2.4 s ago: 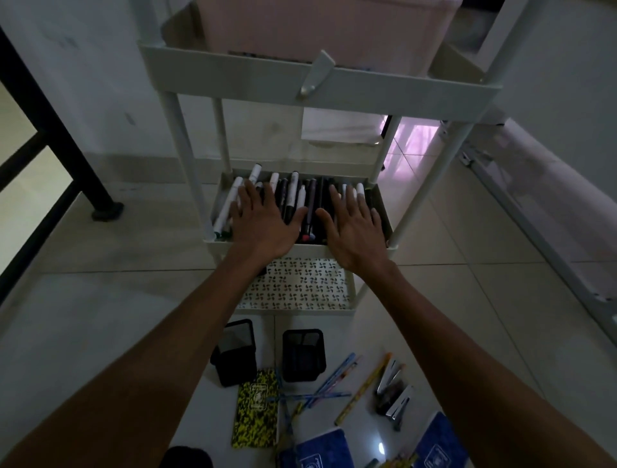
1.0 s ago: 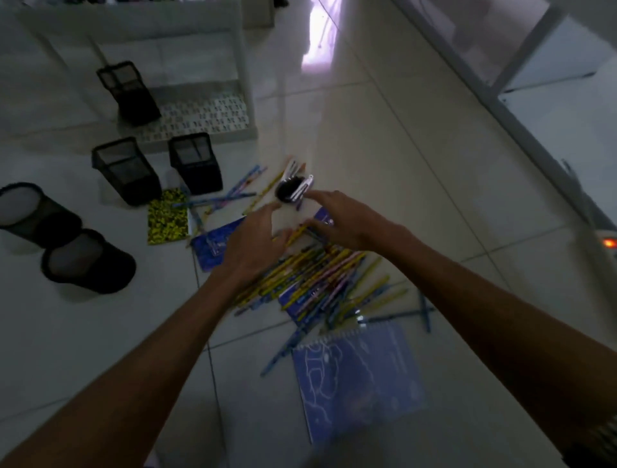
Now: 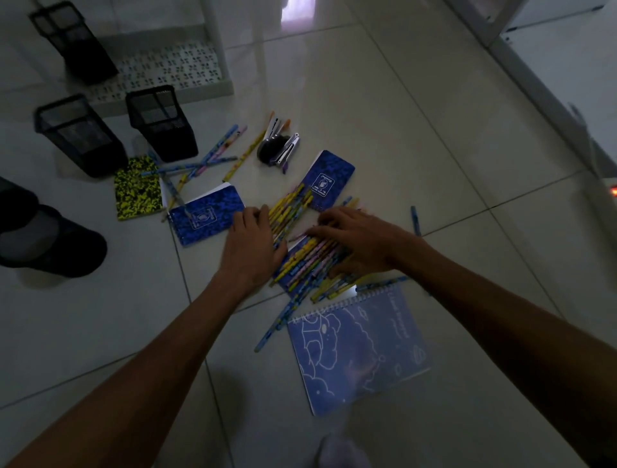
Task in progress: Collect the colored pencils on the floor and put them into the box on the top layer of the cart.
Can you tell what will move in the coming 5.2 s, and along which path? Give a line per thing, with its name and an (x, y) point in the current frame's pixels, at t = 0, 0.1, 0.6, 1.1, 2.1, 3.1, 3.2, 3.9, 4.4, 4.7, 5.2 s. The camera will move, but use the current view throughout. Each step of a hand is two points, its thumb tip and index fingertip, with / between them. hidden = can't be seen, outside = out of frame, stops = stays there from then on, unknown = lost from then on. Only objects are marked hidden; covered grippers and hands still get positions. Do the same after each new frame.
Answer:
bunch of colored pencils: (277, 226) (276, 223) (262, 218) (239, 207) outside hidden hidden hidden hidden hidden hidden
bunch of colored pencils: (316, 261) (317, 258) (311, 243) (332, 220) outside hidden hidden hidden hidden hidden hidden
left hand: (285, 239)/(263, 207) (280, 240)/(261, 215) (264, 241)/(253, 225) (246, 210)/(241, 219) outside unknown
right hand: (329, 271)/(310, 224) (327, 266)/(312, 223) (327, 242)/(321, 227) (344, 234)/(333, 214) outside unknown

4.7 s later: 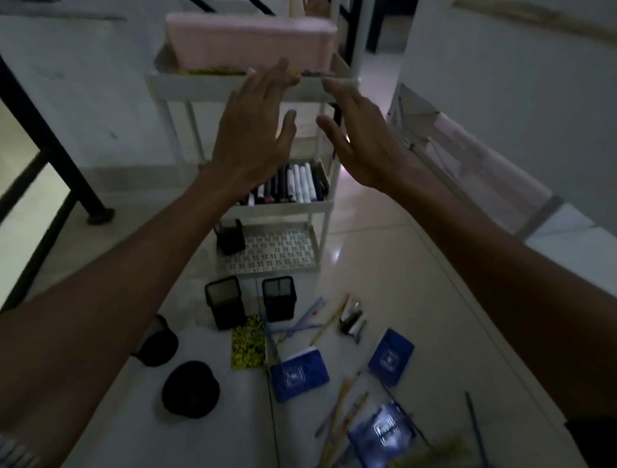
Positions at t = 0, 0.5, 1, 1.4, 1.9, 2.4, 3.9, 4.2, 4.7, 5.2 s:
bunch of colored pencils: (340, 420) (340, 420) (340, 420) (346, 423) (348, 407) (344, 411) (334, 370) (317, 288) (237, 118) (256, 52)
bunch of colored pencils: (428, 465) (428, 465) (428, 465) (428, 465) outside outside (413, 369) (376, 290) (320, 127) (327, 40)
left hand: (293, 110)/(292, 76) (347, 306)/(347, 286) (378, 462)/(351, 397) (351, 446)/(337, 403) (339, 428)/(336, 406) (333, 424)/(332, 409) (339, 381)/(340, 380) (318, 301)/(318, 299) (236, 127)/(235, 138) (244, 52)/(248, 43)
right hand: (318, 116)/(324, 88) (388, 298)/(390, 269) (461, 426)/(474, 402) (474, 444)/(473, 420) outside/(431, 441) (441, 467)/(433, 455) (407, 365)/(402, 376) (369, 283)/(363, 294) (313, 118)/(303, 130) (319, 42)/(309, 52)

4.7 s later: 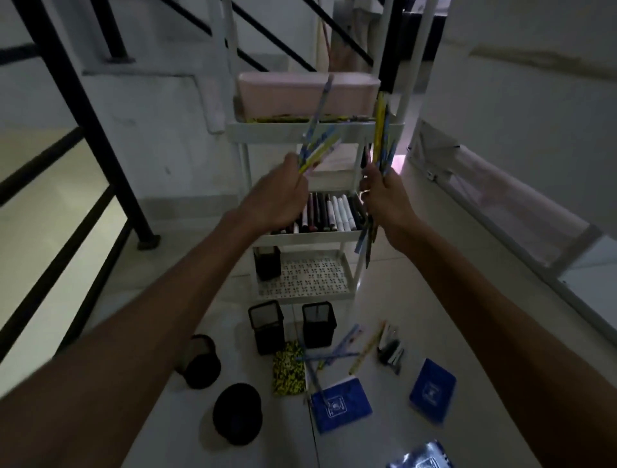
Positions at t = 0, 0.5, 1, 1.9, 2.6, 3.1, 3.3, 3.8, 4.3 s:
bunch of colored pencils: (307, 162) (319, 99) (314, 108) stops
bunch of colored pencils: (378, 169) (383, 104) (314, 79) (330, 115) stops
small bunch of blue and yellow pencils: (312, 371) (312, 371) (312, 371) (312, 371) (312, 371) (312, 368) (314, 371) (305, 368) (297, 344)
small bunch of blue, pink and yellow pencils: (342, 349) (342, 349) (342, 349) (342, 349) (342, 349) (336, 357) (340, 363) (344, 364) (341, 310)
left hand: (306, 170)/(303, 178) (307, 108)/(309, 100) (278, 112)/(277, 103) (298, 143)/(298, 123) (316, 355)/(320, 350) (323, 373)/(307, 364) (319, 373)/(308, 371) (307, 378)/(298, 377) (298, 351)/(302, 357)
right hand: (371, 162)/(359, 171) (375, 100)/(365, 107) (316, 87)/(323, 85) (351, 127)/(350, 107) (368, 343)/(358, 320) (351, 368)/(333, 343) (347, 364)/(337, 349) (351, 365)/(343, 357) (351, 329)/(347, 330)

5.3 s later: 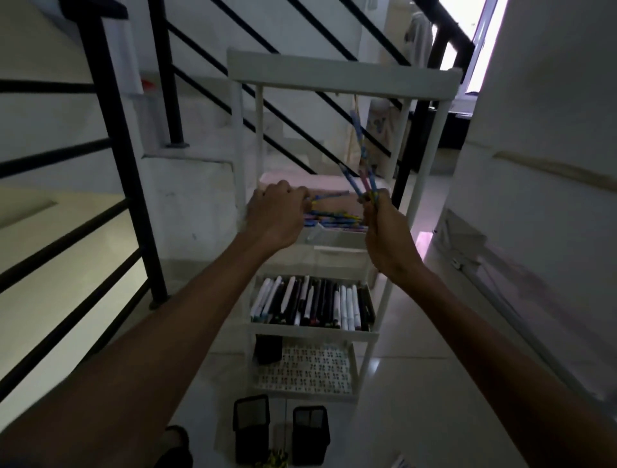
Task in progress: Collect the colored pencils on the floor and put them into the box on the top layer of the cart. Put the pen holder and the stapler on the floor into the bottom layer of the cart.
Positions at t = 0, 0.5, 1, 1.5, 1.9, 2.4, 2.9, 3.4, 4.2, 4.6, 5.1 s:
small bunch of blue and yellow pencils: (313, 198) (297, 221) hidden hidden hidden hidden hidden hidden hidden hidden hidden
small bunch of blue, pink and yellow pencils: (366, 183) (300, 198) (304, 214) (314, 219) (314, 219) (314, 219) hidden hidden hidden hidden hidden
square black mesh pen holder: (252, 428) (252, 428) (252, 428) (252, 428) (252, 428) (252, 428) (254, 429) (261, 417) (285, 362) stops
square black mesh pen holder: (310, 435) (310, 435) (310, 435) (310, 435) (310, 435) (310, 435) (306, 435) (311, 411) (321, 355) stops
left hand: (302, 199)/(301, 192) (277, 223)/(283, 212) (292, 227)/(281, 207) (308, 229)/(299, 210) (318, 238)/(306, 205) (280, 350)/(285, 323) (269, 436)/(250, 388) (273, 433)/(252, 394) (293, 370)/(281, 339) (294, 365)/(286, 336) (295, 370)/(287, 339)
right hand: (367, 203)/(361, 205) (314, 215)/(309, 196) (323, 218)/(323, 204) (341, 210)/(348, 195) (337, 226)/(338, 209) (341, 318)/(344, 290) (285, 449)/(323, 398) (293, 425)/(320, 386) (306, 366)/(330, 341) (306, 365)/(331, 339) (312, 368)/(330, 345)

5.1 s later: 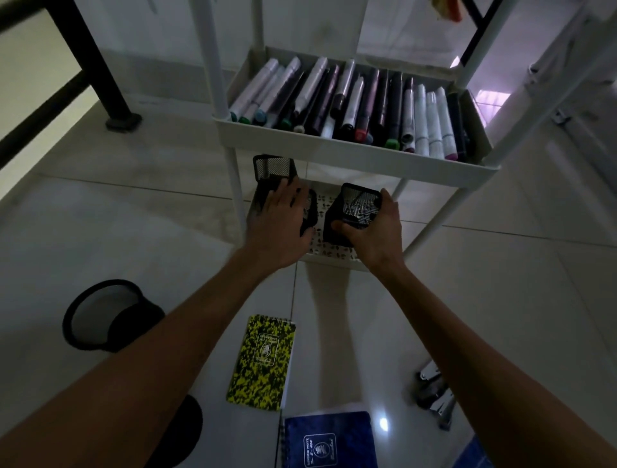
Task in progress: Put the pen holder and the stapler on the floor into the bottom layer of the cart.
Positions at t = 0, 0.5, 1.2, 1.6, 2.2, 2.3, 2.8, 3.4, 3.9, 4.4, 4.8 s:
square black mesh pen holder: (297, 207) (282, 203) (274, 213) (274, 213) (274, 213) (274, 213) (268, 211) stops
square black mesh pen holder: (353, 213) (333, 197) (321, 191) (314, 190) (307, 186) stops
round black mesh pen holder: (111, 315) (111, 315) (111, 315) (111, 315) (111, 315) (111, 315) (111, 315) (111, 315) (111, 315) (157, 312) (289, 251)
round black mesh pen holder: (180, 430) (180, 430) (180, 430) (180, 430) (180, 430) (180, 430) (180, 430) (180, 430) (180, 430) (235, 353) (363, 235)
left hand: (312, 226)/(303, 180) (296, 227)/(294, 183) (248, 246)/(251, 232) (257, 234)/(239, 203) (263, 234)/(249, 204) (260, 235)/(250, 207) (255, 227)/(250, 204) (230, 235)/(211, 200) (139, 341)/(127, 262) (172, 340)/(148, 260) (304, 283)/(275, 208)
right hand: (341, 225)/(374, 195) (312, 200)/(344, 178) (316, 200)/(331, 183) (312, 199)/(330, 180) (325, 226)/(332, 208) (310, 236)/(317, 215) (270, 227)/(293, 209) (288, 250)/(298, 227) outside/(138, 359) (200, 407)/(235, 309) (341, 253)/(393, 205)

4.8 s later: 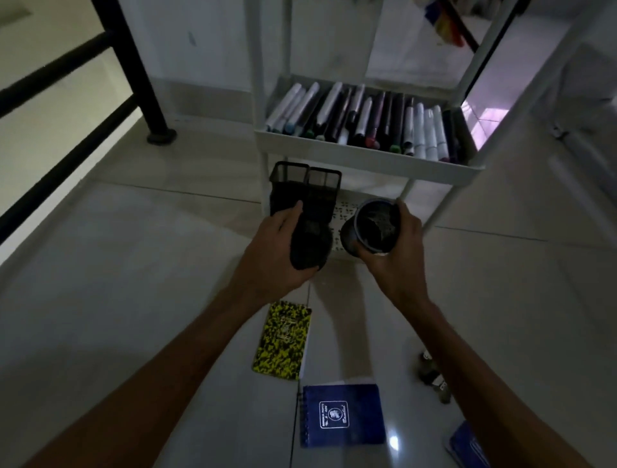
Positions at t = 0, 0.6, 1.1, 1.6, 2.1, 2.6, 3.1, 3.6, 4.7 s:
round black mesh pen holder: (308, 239) (331, 220) (326, 221) stops
round black mesh pen holder: (371, 229) (379, 210) (356, 197) stops
black and silver stapler: (431, 371) (431, 371) (431, 371) (431, 371) (431, 371) (431, 371) (449, 364) (425, 343) (392, 240)
purple and silver stapler: (449, 375) (449, 375) (449, 375) (449, 375) (449, 375) (449, 375) (449, 375) (455, 373) (431, 300)
left hand: (321, 265)/(298, 202) (335, 234)/(326, 192) (330, 232)/(332, 199) (333, 228)/(330, 194) (332, 236)/(331, 195) (393, 292)/(390, 252) (459, 383)/(454, 355) (428, 348)/(424, 331) (375, 247)/(389, 239)
right hand: (353, 241)/(397, 201) (364, 214)/(408, 184) (342, 201)/(369, 180) (349, 205)/(370, 185) (358, 216)/(380, 198) (429, 288)/(436, 267) (481, 356)/(487, 341) (440, 363)/(468, 363) (432, 294)/(437, 283)

